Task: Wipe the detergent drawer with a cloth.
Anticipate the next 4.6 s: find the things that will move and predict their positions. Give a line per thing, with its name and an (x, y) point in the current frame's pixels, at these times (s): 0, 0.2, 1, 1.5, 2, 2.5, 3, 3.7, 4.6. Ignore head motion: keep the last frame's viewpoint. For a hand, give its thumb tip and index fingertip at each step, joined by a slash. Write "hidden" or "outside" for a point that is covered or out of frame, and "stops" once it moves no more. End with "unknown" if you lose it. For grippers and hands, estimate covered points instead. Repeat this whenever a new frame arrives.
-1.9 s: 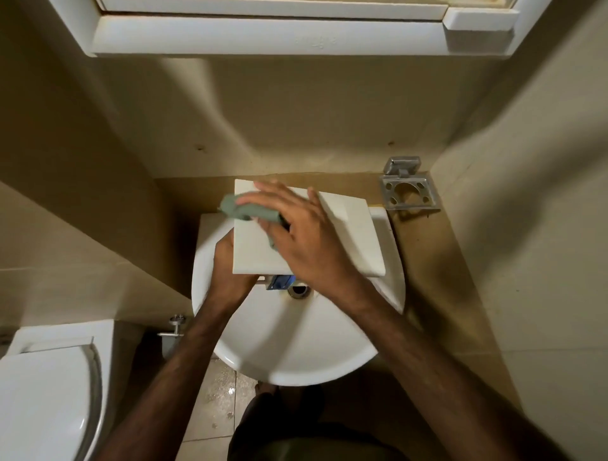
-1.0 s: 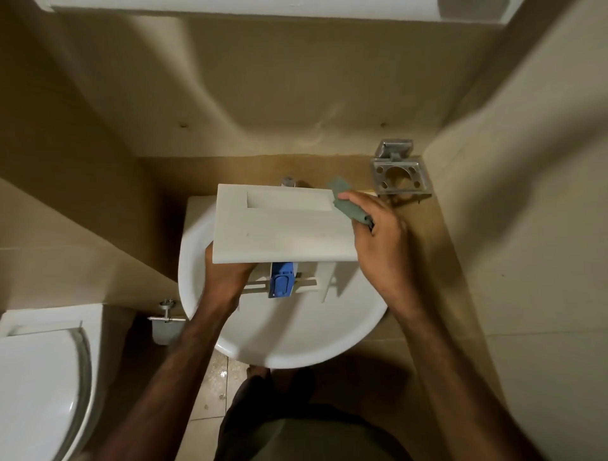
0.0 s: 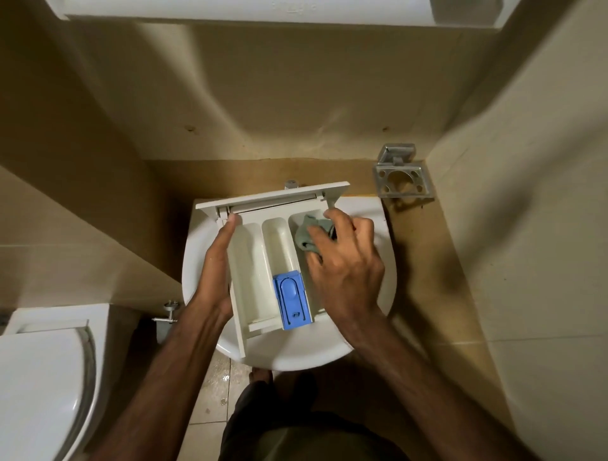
white detergent drawer: (280, 261) (281, 265) (279, 263) (270, 263) (273, 262) (274, 258) (282, 261) (269, 254) (279, 246)
green cloth: (313, 234) (304, 237) (306, 220) (287, 233) (290, 228) (301, 291) (309, 264) (322, 221) (312, 250)
left hand: (242, 215)/(266, 228) (241, 214)/(263, 224) (236, 220)/(267, 232) (232, 218)/(258, 234) (233, 212)/(256, 220) (234, 209)/(249, 208) (243, 214)/(260, 217) (230, 212)/(250, 219) (239, 202)/(262, 215)
right hand: (325, 239)/(318, 228) (315, 238)/(320, 232) (311, 227)/(313, 224) (299, 241)/(284, 234) (308, 246)/(293, 232) (309, 290)/(301, 289) (311, 298)/(306, 297) (354, 220)/(348, 203) (329, 248)/(325, 235)

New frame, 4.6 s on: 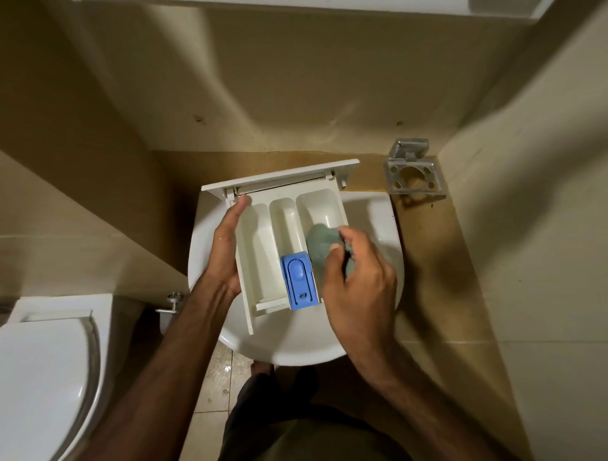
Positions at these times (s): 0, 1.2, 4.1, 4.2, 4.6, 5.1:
white detergent drawer: (291, 242) (305, 255) (298, 245) (301, 244) (302, 243) (295, 232)
green cloth: (325, 247) (303, 218) (253, 275) (259, 280) (258, 204) (258, 256)
left hand: (250, 196)/(274, 210) (269, 201)/(294, 207) (238, 195)/(265, 205) (240, 197)/(274, 207) (257, 189)/(281, 207) (235, 189)/(279, 199)
right hand: (343, 245)/(339, 232) (310, 246)/(299, 231) (257, 283)/(257, 280) (265, 280)/(264, 286) (273, 223)/(270, 212) (266, 259)/(266, 257)

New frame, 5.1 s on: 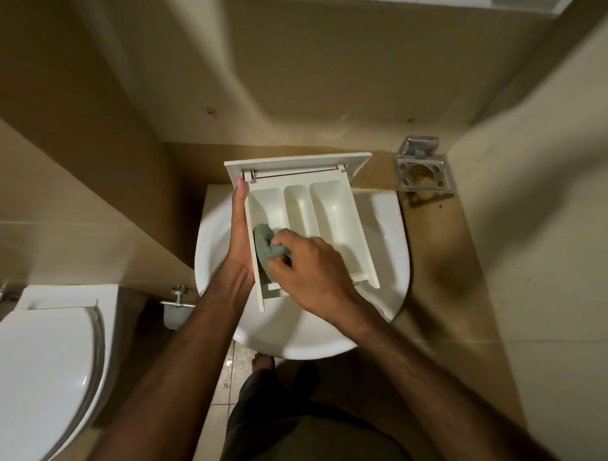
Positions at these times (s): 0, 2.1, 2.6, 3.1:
white detergent drawer: (304, 226) hidden hidden (264, 193)
green cloth: (268, 247) hidden hidden (351, 246)

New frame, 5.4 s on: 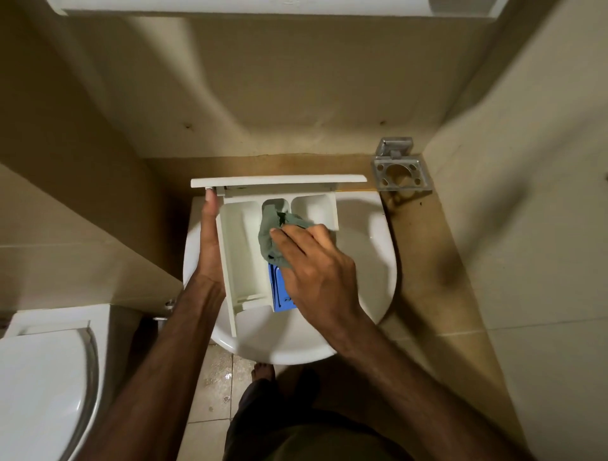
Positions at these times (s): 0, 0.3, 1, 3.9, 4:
white detergent drawer: hidden (286, 248) (301, 248) hidden hidden
green cloth: (276, 233) (294, 247) (372, 224) (283, 216) hidden
right hand: (293, 250)/(280, 228) (294, 253)/(306, 268) (399, 227)/(407, 202) (305, 238)/(292, 198) unknown

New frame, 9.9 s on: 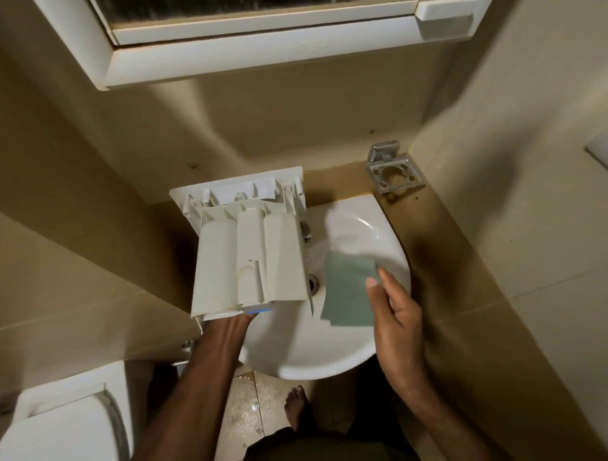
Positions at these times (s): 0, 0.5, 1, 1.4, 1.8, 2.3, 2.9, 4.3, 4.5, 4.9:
white detergent drawer: hidden hidden (289, 288) (285, 285) (285, 280) (274, 270) (273, 270) (263, 285) (264, 281) (259, 279)
green cloth: hidden hidden (398, 235) (350, 250) (346, 257) (346, 265) (343, 271) (295, 252) (302, 245) (301, 257)

